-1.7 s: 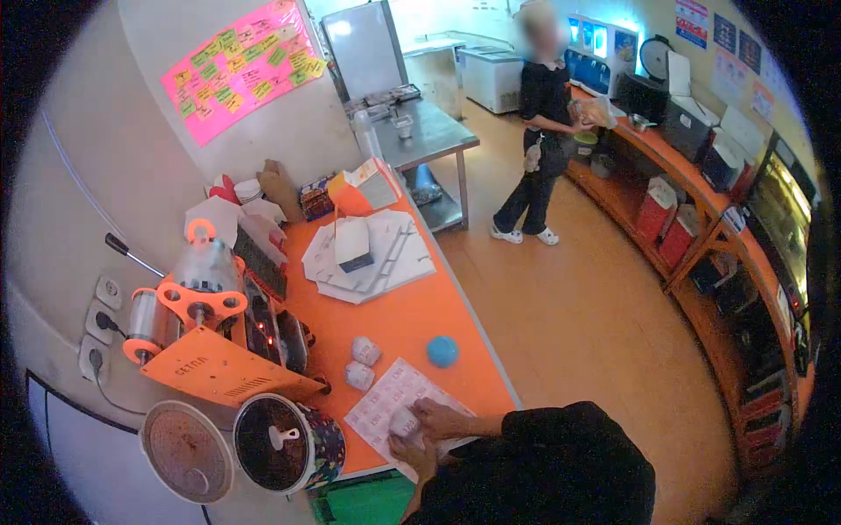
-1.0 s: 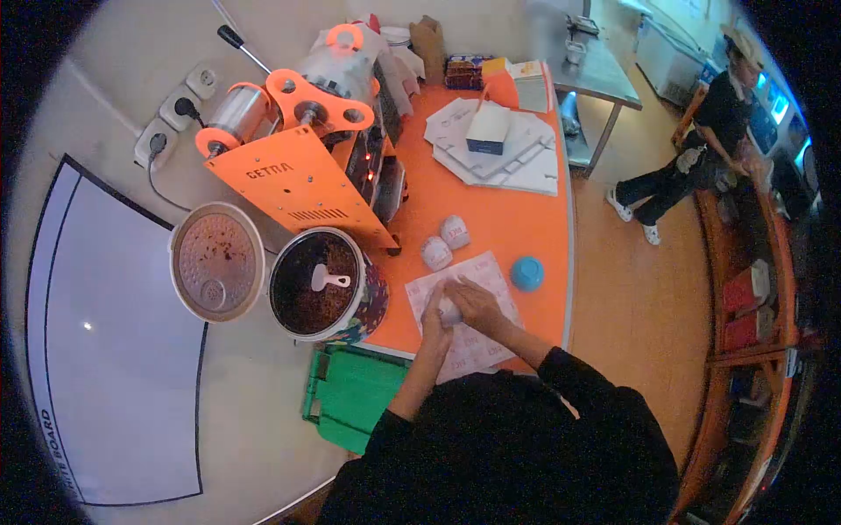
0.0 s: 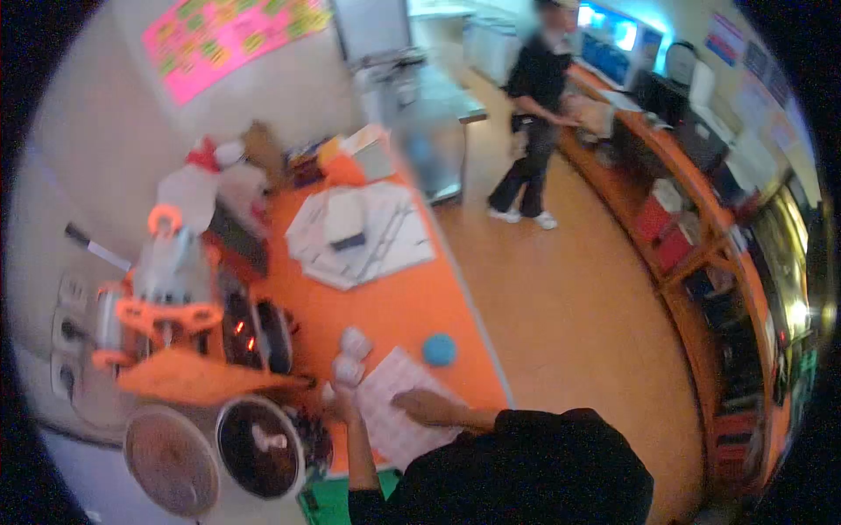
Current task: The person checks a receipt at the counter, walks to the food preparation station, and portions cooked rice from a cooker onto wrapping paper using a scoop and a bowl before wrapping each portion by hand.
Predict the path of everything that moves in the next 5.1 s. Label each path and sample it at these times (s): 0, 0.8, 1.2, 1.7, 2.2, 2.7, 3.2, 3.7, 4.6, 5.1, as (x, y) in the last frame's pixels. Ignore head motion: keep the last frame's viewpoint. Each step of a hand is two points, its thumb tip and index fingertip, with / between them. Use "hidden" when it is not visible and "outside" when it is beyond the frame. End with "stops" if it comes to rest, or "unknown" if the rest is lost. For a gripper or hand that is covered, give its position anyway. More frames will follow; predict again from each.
paper-wrapped rice portion: (334, 391) (343, 353) stops
small blue bowl: (439, 349) (437, 345) (367, 441) (353, 500) (332, 499) (338, 490) (334, 490) (321, 493) (303, 514) (244, 457)
white rice scoop: (267, 440) (267, 440) (267, 440) (256, 442) (238, 456) (251, 472) (256, 474) (256, 455) (266, 447) (230, 453)
left hand: (339, 381)/(318, 394) (391, 402)/(366, 394) (385, 455)/(338, 442) (364, 509)/(320, 509) (337, 517)/(294, 508) (342, 506)/(292, 503) (340, 506)/(292, 500) (333, 511)/(282, 505) outside/(278, 521) (228, 466)/(226, 467)
right hand: (405, 414)/(392, 404) (434, 356)/(442, 331) (346, 442)/(349, 423) (263, 443)/(261, 434) (241, 446)/(233, 449) (249, 460)/(246, 462) (249, 462)/(248, 458) (247, 451)/(248, 445) (260, 454)/(269, 446) (243, 453)/(243, 443)

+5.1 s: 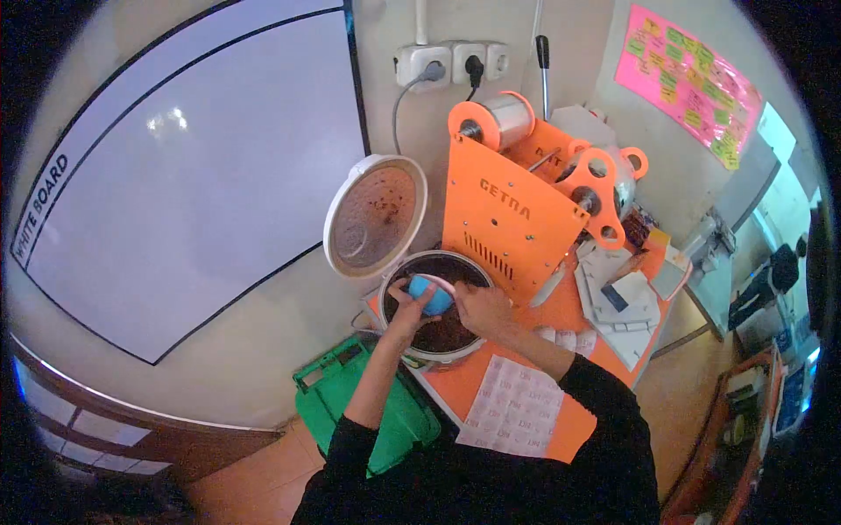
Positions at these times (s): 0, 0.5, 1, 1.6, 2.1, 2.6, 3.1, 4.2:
small blue bowl: (428, 294) (407, 299) (381, 366) (399, 386) (398, 388) (390, 379) (374, 355) (412, 309)
white rice scoop: (440, 282) (436, 272) (437, 285) (436, 311) (430, 289) (428, 321) (444, 320) (457, 300)
molded portion of brown rice: hidden (411, 294) (382, 365) (400, 386) (399, 387) (391, 379) (375, 351) (418, 301)
left hand: (432, 286)/(407, 279) (407, 306)/(390, 282) (408, 385)/(365, 350) (420, 409)/(387, 368) (414, 413)/(386, 367) (408, 405)/(378, 360) (370, 366)/(363, 337) (395, 288)/(407, 283)
right hand: (461, 299)/(464, 294) (448, 278)/(442, 272) (448, 294)/(449, 288) (433, 321)/(431, 315) (446, 288)/(452, 283) (426, 318)/(438, 316) (446, 317)/(455, 321) (473, 313)/(479, 305)

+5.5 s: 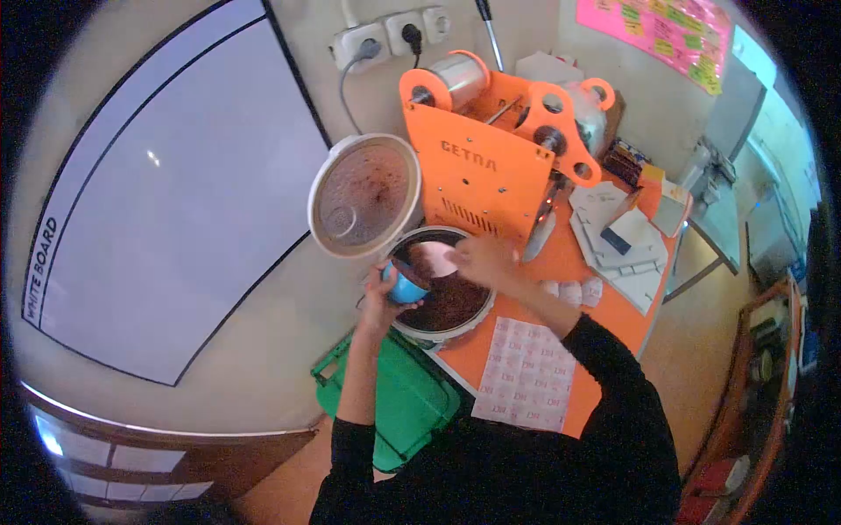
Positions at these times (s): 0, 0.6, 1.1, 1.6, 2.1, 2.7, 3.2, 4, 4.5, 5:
small blue bowl: (406, 283) (427, 281) (422, 282) (412, 284) (416, 290) (399, 276) (498, 292) (538, 368) (605, 377) (605, 377)
white rice scoop: (438, 259) (439, 277) (451, 240) (430, 258) (430, 293) (430, 266) (430, 285) stops
molded portion of brown rice: (411, 274) (419, 276) (426, 277) (416, 279) (410, 275) (402, 269) (500, 291) (530, 372) stops
left hand: (396, 268)/(396, 261) (420, 262)/(411, 257) (417, 285)/(405, 261) (437, 300)/(392, 272) (436, 298)/(407, 279) (430, 284)/(377, 250) (453, 286)/(428, 256) (508, 382)/(505, 377) (494, 424)/(503, 411) (497, 419)/(500, 410)
right hand: (451, 265)/(463, 265) (457, 293)/(467, 291) (481, 252)/(481, 244) (453, 270)/(450, 273) (445, 287)/(443, 296) (451, 262)/(453, 259) (530, 274)/(488, 283) (536, 372)/(557, 353) (563, 394)/(575, 379) (524, 422)/(526, 415)

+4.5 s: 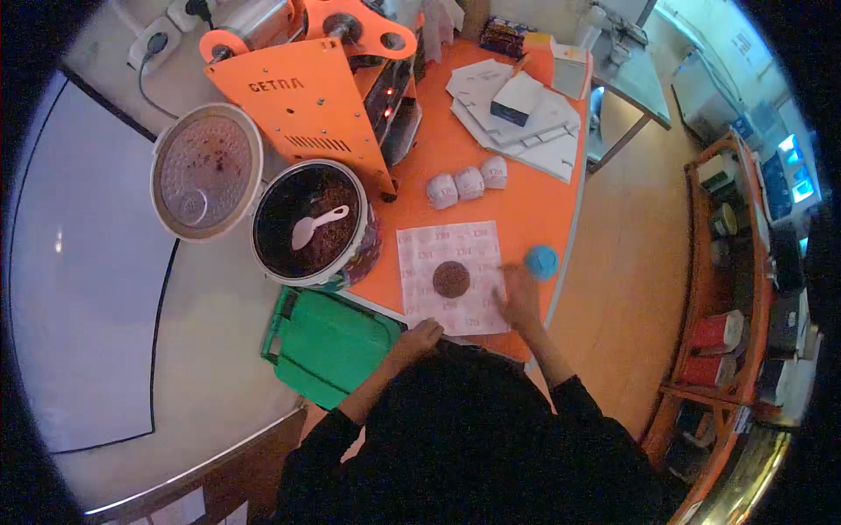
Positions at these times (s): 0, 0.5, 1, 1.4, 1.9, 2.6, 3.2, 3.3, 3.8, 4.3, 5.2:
left hand: (435, 345)/(438, 329) (434, 340)/(433, 329) (437, 346)/(439, 330) (438, 350)/(437, 329) (431, 336)/(436, 319) (408, 269)/(410, 278) (390, 281)/(396, 295) (393, 290)/(398, 305) (405, 265)/(410, 258) (446, 267)/(454, 257) (438, 303)/(440, 287)
right hand: (493, 294)/(500, 273) (461, 336)/(460, 328) (462, 336)/(460, 326) (462, 332)/(461, 324) (460, 329)/(457, 317) (492, 267)/(491, 270) (460, 305)/(447, 279) (460, 303)/(447, 277) (460, 301)/(445, 278) (461, 302)/(448, 282) (479, 298)/(474, 287)

